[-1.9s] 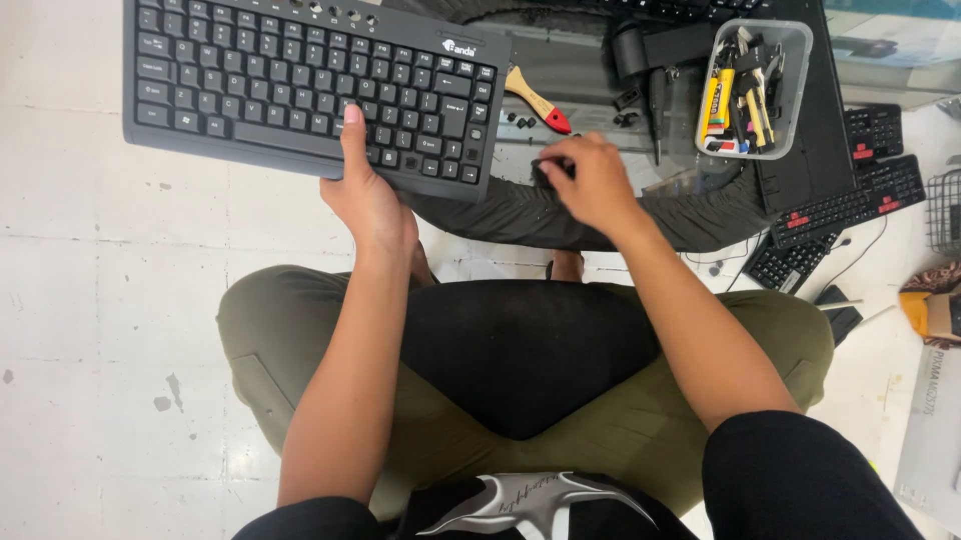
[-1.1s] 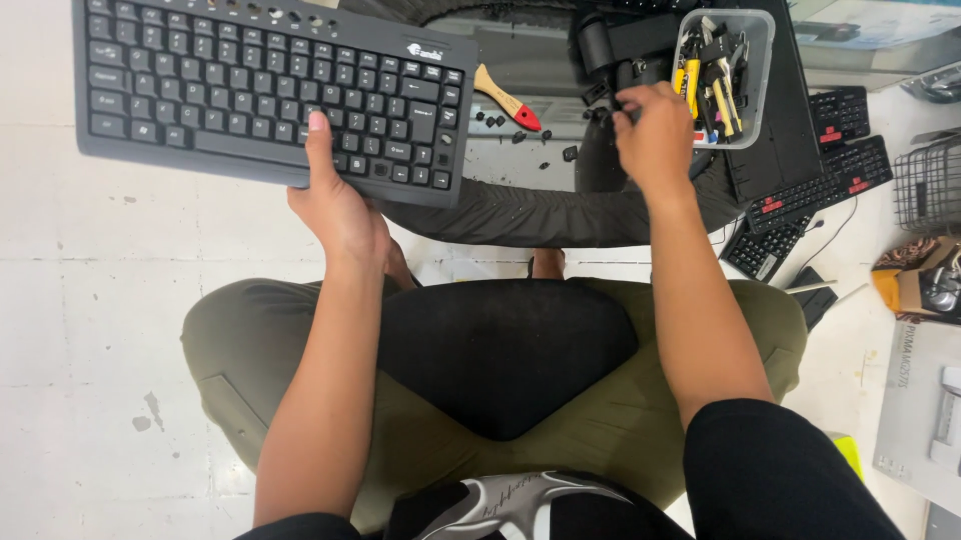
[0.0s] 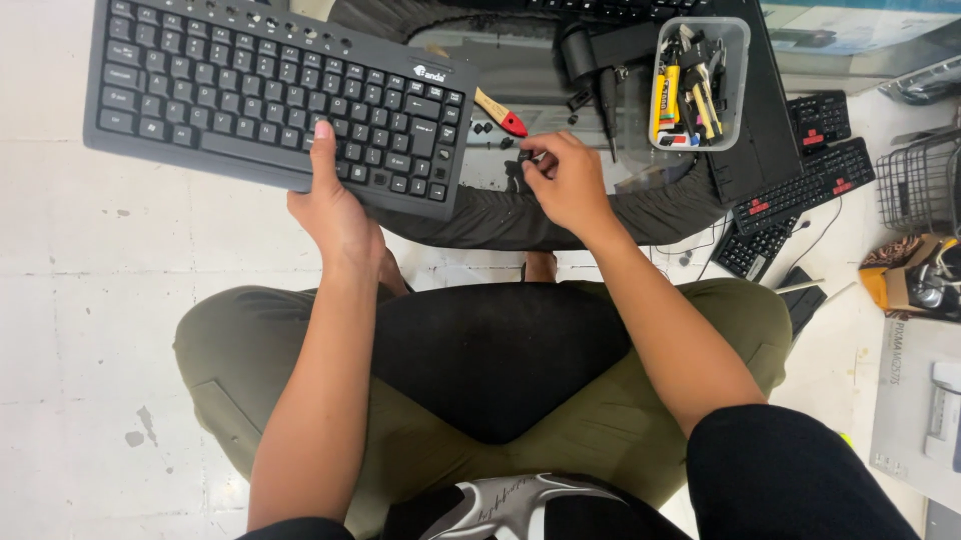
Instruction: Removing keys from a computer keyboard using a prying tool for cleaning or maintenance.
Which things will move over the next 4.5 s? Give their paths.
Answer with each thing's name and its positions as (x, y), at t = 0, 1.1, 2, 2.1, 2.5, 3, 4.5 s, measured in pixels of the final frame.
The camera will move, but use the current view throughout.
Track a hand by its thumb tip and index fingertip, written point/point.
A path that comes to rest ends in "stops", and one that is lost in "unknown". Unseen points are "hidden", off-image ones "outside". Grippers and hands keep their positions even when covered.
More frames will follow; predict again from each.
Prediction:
dark grey Panda keyboard: (281, 102) (329, 108) (351, 102) stops
small black keycap: (529, 154) (502, 146) (440, 202) (439, 203) (441, 200) (500, 170) (445, 210)
left hand: (325, 119)/(313, 158) (356, 114)/(332, 163) (375, 169)/(385, 160) (374, 171)/(384, 164) (366, 171)/(376, 166) (356, 144)/(384, 172) (365, 145)/(396, 158)
right hand: (528, 165)/(522, 144) (507, 153)/(502, 135) (439, 206)/(432, 188) (438, 210)/(433, 193) (442, 206)/(438, 187) (514, 168)/(499, 165) (444, 216)/(442, 209)

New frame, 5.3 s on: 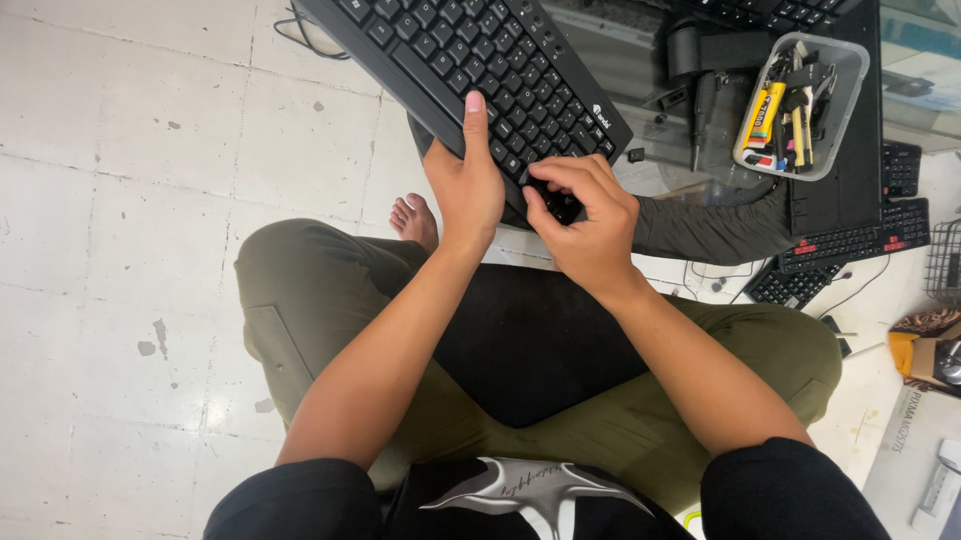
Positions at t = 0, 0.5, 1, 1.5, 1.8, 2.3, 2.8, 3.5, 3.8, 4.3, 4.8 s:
dark grey Panda keyboard: (458, 50) (460, 49) (458, 49) (463, 52) (424, 61) (393, 35) (390, 43) (360, 39) (365, 40) (396, 31) (423, 39)
small black keycap: (530, 179) (527, 178) (525, 178) (523, 183) (506, 174) (466, 135) (453, 128) (416, 114) (420, 117) (459, 130) (488, 147)
small black keycap: (635, 154) (635, 154) (635, 154) (635, 154) (635, 154) (635, 154) (639, 153) (635, 143) (635, 143) (636, 117) (581, 154)
left hand: (470, 98)/(491, 113) (479, 103)/(497, 116) (473, 99)/(492, 133) (482, 105)/(493, 112) (444, 103)/(459, 115) (419, 77)/(417, 114) (386, 73)/(392, 129) (346, 71)/(371, 105) (355, 63)/(377, 98) (450, 57)/(417, 80) (495, 80)/(437, 116)
right hand: (530, 184)/(532, 171) (528, 179)/(529, 171) (525, 181)/(530, 176) (525, 183)/(525, 184) (497, 201)/(506, 175) (661, 95)/(646, 91) (640, 162)/(635, 142) (628, 152)/(638, 137) (627, 154)/(638, 138) (618, 125)/(633, 108) (563, 156)/(575, 139)

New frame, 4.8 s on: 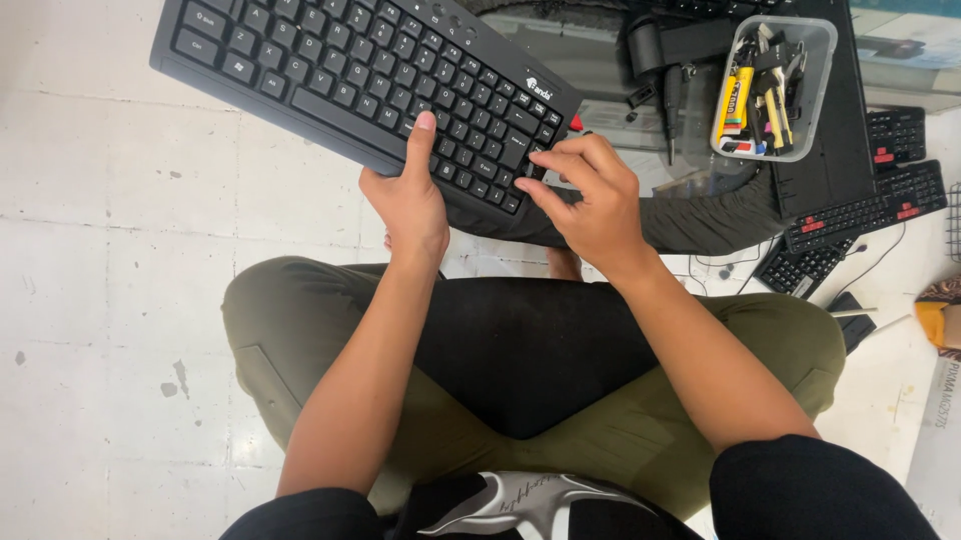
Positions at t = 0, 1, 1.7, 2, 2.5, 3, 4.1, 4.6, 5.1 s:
dark grey Panda keyboard: (368, 78) (369, 79) (380, 82) (387, 81) (379, 82) (377, 84) (340, 93) stops
small black keycap: (446, 171) (458, 176) (469, 181) (472, 183) (468, 181) (466, 182) (458, 177) (445, 176) (448, 176)
small black keycap: (533, 170) (532, 168) (533, 169) (535, 173) (539, 175) (528, 190) (528, 175) (554, 169) (552, 169)
left hand: (439, 109)/(397, 146) (415, 113)/(404, 116) (428, 116)/(423, 118) (433, 119)/(422, 125) (425, 117)/(411, 115) (424, 118)/(415, 114) (403, 118)/(387, 150) (386, 113)/(390, 140) (387, 114)/(389, 139)
right hand: (524, 170)/(531, 153) (526, 181)/(540, 161) (523, 178)/(534, 162) (522, 185)/(531, 167) (530, 178)/(535, 165) (519, 199)/(526, 182) (530, 181)/(539, 166) (561, 178)/(551, 167) (558, 178)/(550, 167)

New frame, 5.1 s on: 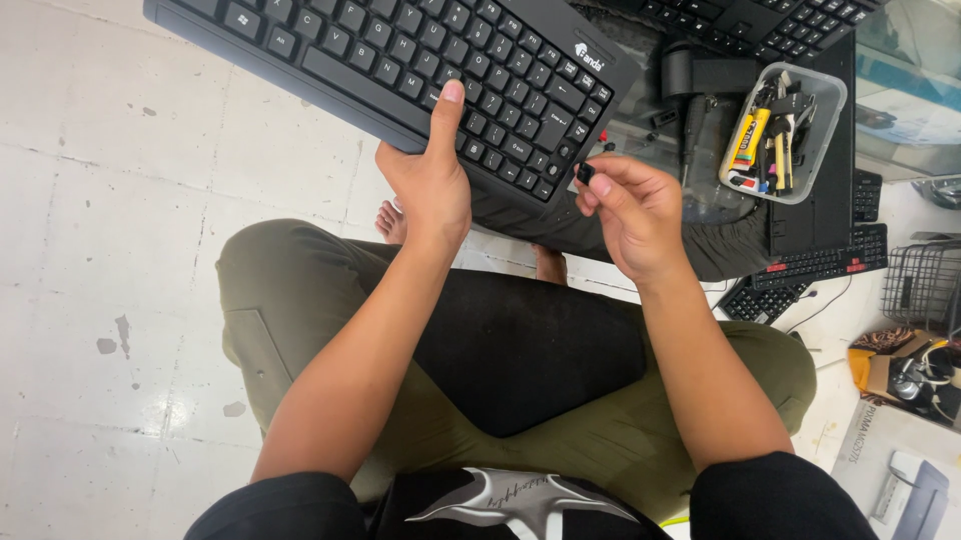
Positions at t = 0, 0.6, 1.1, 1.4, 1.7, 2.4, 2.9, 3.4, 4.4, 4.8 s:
dark grey Panda keyboard: (393, 51) (396, 53) (409, 54) (419, 56) (440, 56) (410, 46) (377, 33) (381, 30) (399, 23) (414, 13)
small black keycap: (493, 160) (497, 164) (507, 174) (517, 179) (521, 187) (489, 155) (435, 126) (440, 130) (451, 123) (487, 120)
small black keycap: (586, 172) (566, 176) (561, 185) (567, 189) (564, 202) (553, 170) (523, 141) (526, 146) (539, 140) (556, 127)
left hand: (453, 85)/(432, 113) (464, 92)/(445, 87) (485, 105)/(470, 108) (495, 126)/(465, 98) (510, 126)/(477, 99) (458, 80)/(428, 103) (410, 69)/(392, 93) (419, 62)/(398, 96) (436, 58)/(412, 85) (452, 45)/(430, 65)
right hand: (591, 182)/(584, 170) (563, 185)/(573, 169) (559, 191)/(567, 179) (560, 198)/(578, 175) (557, 211)/(569, 171) (596, 165)/(589, 149) (591, 146)/(590, 121) (582, 141)/(587, 121) (586, 158)/(598, 138) (603, 187)/(612, 155)

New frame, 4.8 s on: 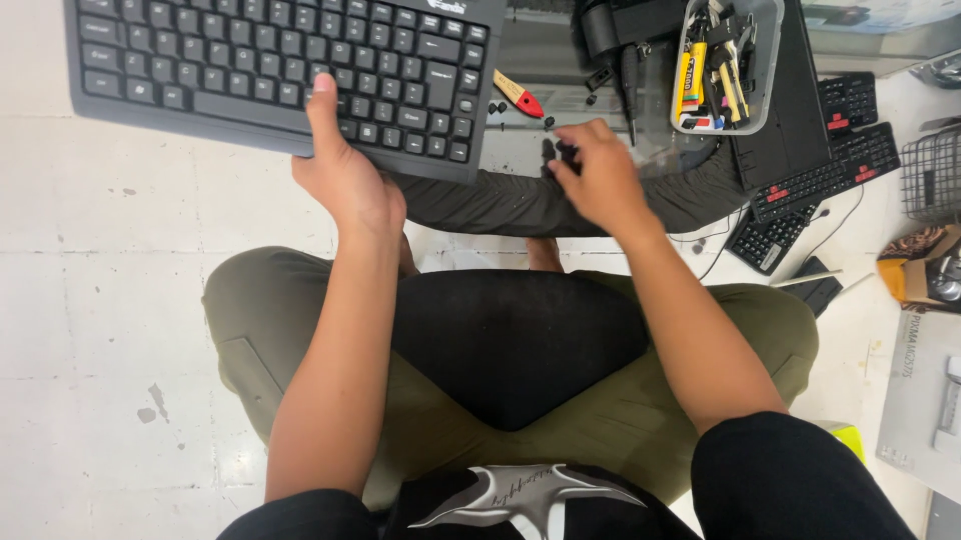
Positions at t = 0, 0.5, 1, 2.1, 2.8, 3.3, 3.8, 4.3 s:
dark grey Panda keyboard: (285, 57) (197, 60) (213, 56) (307, 58) (315, 60) stops
small black keycap: (392, 138) (319, 125) (329, 128) (426, 152) (422, 151) (426, 153) (441, 160) (442, 159)
small black keycap: (463, 127) (387, 98) (398, 105) (489, 150) (489, 147) (492, 150) (501, 159) (501, 160)
small black keycap: hidden hidden hidden (521, 125) (513, 138) (518, 134) (510, 136) (508, 142)
black screwdriver: (629, 84) (624, 84) (601, 81) (586, 74) stops
left hand: (322, 80)/(327, 98) (238, 77)/(262, 79) (250, 65)/(264, 107) (375, 115)/(353, 117) (359, 91)/(348, 106) (365, 90)/(359, 142) (383, 98)/(366, 131) (392, 97)/(366, 138)
right hand: (554, 165)/(555, 131) (630, 104)/(631, 91) (624, 95)/(624, 78) (519, 123)/(524, 116) (504, 148)/(525, 111) (508, 143)/(532, 131) (499, 144)/(510, 136) (504, 141)/(508, 141)

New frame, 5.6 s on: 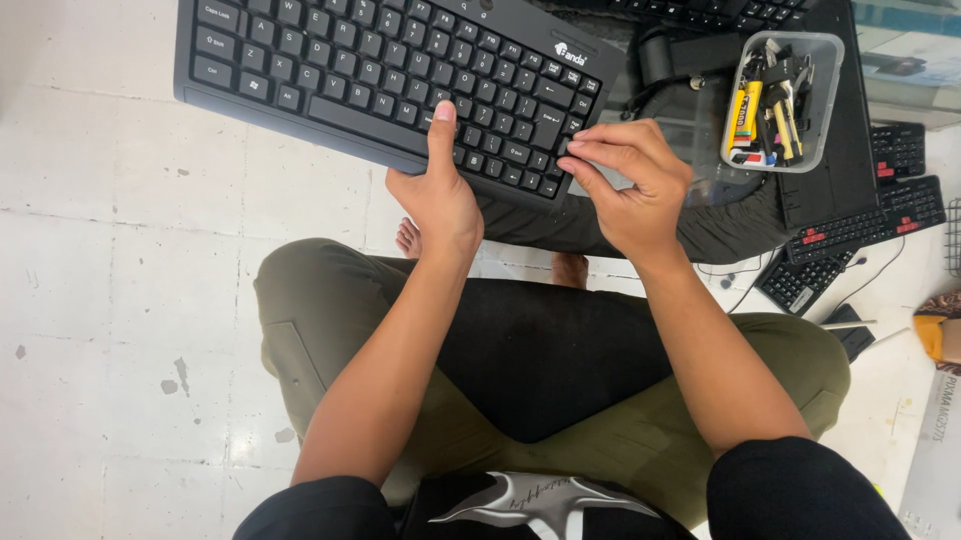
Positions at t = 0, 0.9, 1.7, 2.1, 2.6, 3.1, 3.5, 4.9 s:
dark grey Panda keyboard: (399, 75) (367, 91) (367, 92) (361, 92) (349, 115) (321, 133) (344, 132) (347, 116)
small black keycap: (493, 168) (470, 180) (467, 180) (457, 181) (442, 173) (412, 162) (409, 157) (408, 184)
small black keycap: (556, 170) (529, 173) (522, 176) (514, 179) (498, 166) (473, 147) (464, 137) (475, 187)
small black keycap: (565, 152) (538, 153) (528, 156) (527, 156) (484, 268) stops
left hand: (448, 122)/(418, 143) (410, 128)/(375, 164) (419, 123)/(386, 147) (416, 129)/(385, 148) (379, 132)/(378, 152) (347, 123)/(357, 121) (353, 120)/(359, 121) (357, 131)/(370, 125)
right hand: (559, 152)/(566, 146) (533, 149)/(568, 98) (535, 157)/(529, 147) (536, 152)/(526, 148) (554, 141)/(546, 140) (539, 188)/(540, 182) (530, 171)/(533, 168) unknown

